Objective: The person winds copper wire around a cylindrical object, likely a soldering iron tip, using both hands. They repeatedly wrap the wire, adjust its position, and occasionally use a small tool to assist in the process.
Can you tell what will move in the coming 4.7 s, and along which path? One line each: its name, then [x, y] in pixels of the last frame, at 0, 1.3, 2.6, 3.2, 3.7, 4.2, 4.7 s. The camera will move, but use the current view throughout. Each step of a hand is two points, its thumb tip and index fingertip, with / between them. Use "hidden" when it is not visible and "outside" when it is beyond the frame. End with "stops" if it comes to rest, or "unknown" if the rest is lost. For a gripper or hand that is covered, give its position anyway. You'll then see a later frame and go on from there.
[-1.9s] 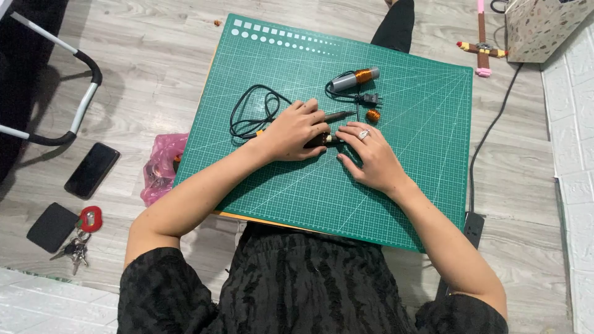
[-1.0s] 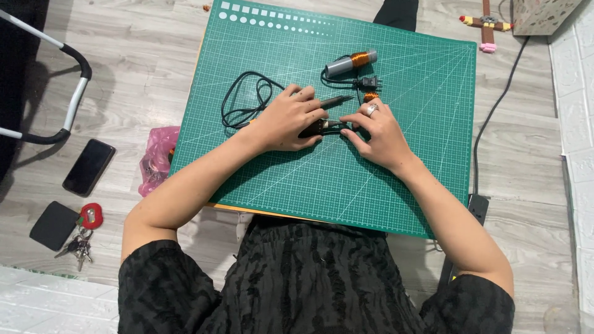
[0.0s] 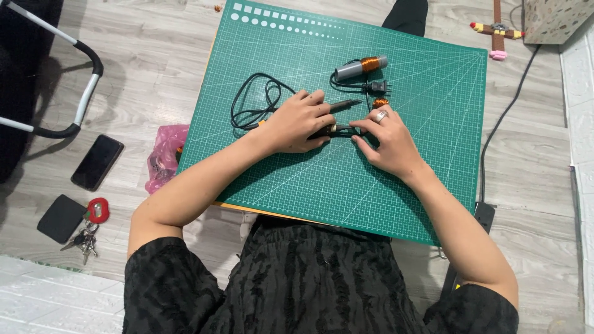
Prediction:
small copper wire coil: [381, 103] [381, 113] [342, 136] [337, 129] [333, 123] [319, 99] [314, 90]
left hand: [328, 136]/[330, 121] [327, 137]/[330, 122] [344, 140]/[351, 127] [341, 134]/[350, 127] [342, 122]/[341, 114] [328, 101]/[328, 86] [324, 92]/[319, 78]
right hand: [354, 136]/[352, 126] [379, 119]/[377, 107] [350, 137]/[350, 134] [353, 133]/[353, 140] [353, 135]/[352, 142] [359, 134]/[349, 139] [365, 138]/[350, 134]

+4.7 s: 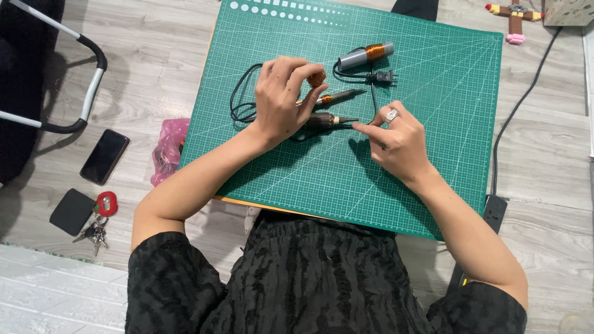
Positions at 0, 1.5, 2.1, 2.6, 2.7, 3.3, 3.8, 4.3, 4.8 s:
small copper wire coil: [316, 79] hidden hidden hidden hidden [340, 125] [348, 139] [333, 98] [343, 117]
left hand: [327, 81]/[321, 66] [342, 119]/[358, 120] [349, 140]/[355, 137] [339, 111]/[348, 102] [342, 112]/[351, 102] [340, 128]/[355, 108] [346, 141]/[359, 133] [339, 107]/[346, 91] [344, 120]/[351, 109]
right hand: [372, 129]/[356, 125] [401, 95]/[403, 94] [362, 122]/[353, 130] [369, 140]/[350, 137] [368, 140]/[352, 137] [376, 121]/[364, 125] [375, 110]/[367, 112] [374, 123]/[364, 117] outside

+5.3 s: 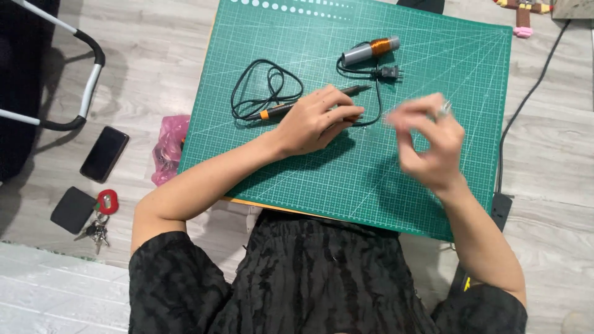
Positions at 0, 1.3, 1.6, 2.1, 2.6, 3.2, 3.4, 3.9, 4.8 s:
small copper wire coil: [352, 118] [372, 117] [372, 117] [372, 117] [372, 117] [369, 119] [367, 119] stops
brown-handled tool with copper-wound tip: [338, 120] [338, 120] [330, 123] [331, 140] [328, 140] [338, 133] [336, 122] [339, 117] [340, 119]
left hand: [353, 118]/[362, 113] [333, 102]/[323, 99] [334, 129]/[334, 114] [327, 144]/[335, 138] [341, 135]/[323, 108] [335, 142]/[330, 120] [344, 127]/[334, 115] [346, 125]/[348, 117] [344, 124]/[350, 121]
right hand: [400, 120]/[385, 124] [413, 100]/[419, 96] [399, 100]/[399, 97] [386, 107]/[380, 99] [383, 111]/[378, 103] [370, 121]/[370, 111] [366, 124]/[368, 116] [359, 125]/[358, 120] [359, 124]/[355, 125]

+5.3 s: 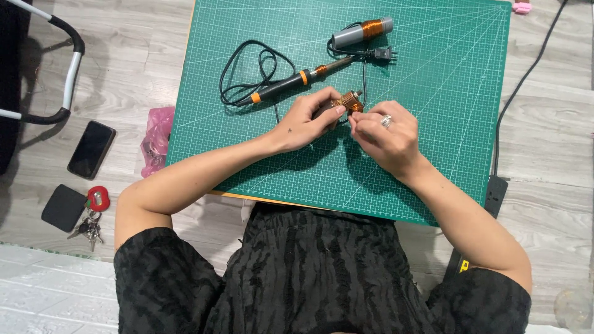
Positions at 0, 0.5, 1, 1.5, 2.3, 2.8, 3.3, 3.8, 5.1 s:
small copper wire coil: [356, 109] [355, 107] [353, 106] [361, 108] [379, 142] hidden hidden hidden hidden
brown-handled tool with copper-wound tip: [331, 108] [333, 115] [332, 141] [334, 140] [323, 112] [331, 148] [323, 111] [332, 147] [331, 146]
left hand: [339, 108]/[345, 111] [343, 116]/[346, 110] [344, 148]/[343, 137] [340, 142]/[343, 125] [335, 115]/[338, 106] [344, 156]/[352, 120] [337, 112]/[336, 101] [346, 156]/[352, 127] [340, 153]/[351, 121]
right hand: [351, 117]/[356, 127] [349, 117]/[358, 112] [352, 124]/[351, 125] [347, 127]/[355, 129] [356, 129]/[340, 126] [355, 118]/[358, 119] [350, 129]/[345, 130] [362, 117]/[361, 117] [353, 127]/[357, 130]

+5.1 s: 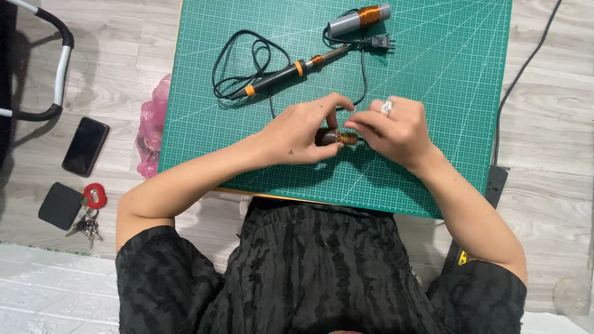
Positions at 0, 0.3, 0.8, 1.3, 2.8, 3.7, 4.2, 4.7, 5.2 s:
brown-handled tool with copper-wound tip: [328, 136] [318, 107] [322, 108] [327, 108] [325, 142] [324, 135] [320, 107] [317, 102] [325, 139]
left hand: [337, 143]/[348, 110] [333, 108]/[333, 97] [337, 127]/[338, 98] [340, 121]/[346, 96] [332, 159]/[345, 120] [330, 147]/[348, 108] [337, 117]/[341, 98] [330, 110]/[334, 93] [329, 153]/[352, 106]

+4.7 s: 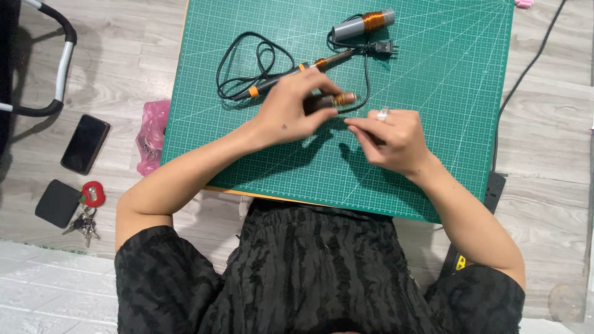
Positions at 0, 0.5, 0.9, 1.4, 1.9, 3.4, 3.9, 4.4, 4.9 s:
brown-handled tool with copper-wound tip: [321, 102] [328, 139] [322, 100] [310, 78] [312, 80] [323, 97] [322, 104] [329, 130] [324, 112]
left hand: [334, 110]/[338, 93] [332, 153]/[355, 107] [336, 108]/[338, 94] [322, 83]/[322, 65] [327, 89]/[328, 71] [339, 104]/[338, 86] [337, 110]/[340, 90] [339, 143]/[353, 109] [336, 122]/[340, 106]
right hand: [352, 120]/[349, 125] [359, 116]/[358, 122] [354, 117]/[345, 118] [362, 125]/[343, 114] [365, 129]/[345, 120] [360, 126]/[344, 107] [363, 117]/[345, 111] [357, 113]/[354, 115] [355, 116]/[347, 116]

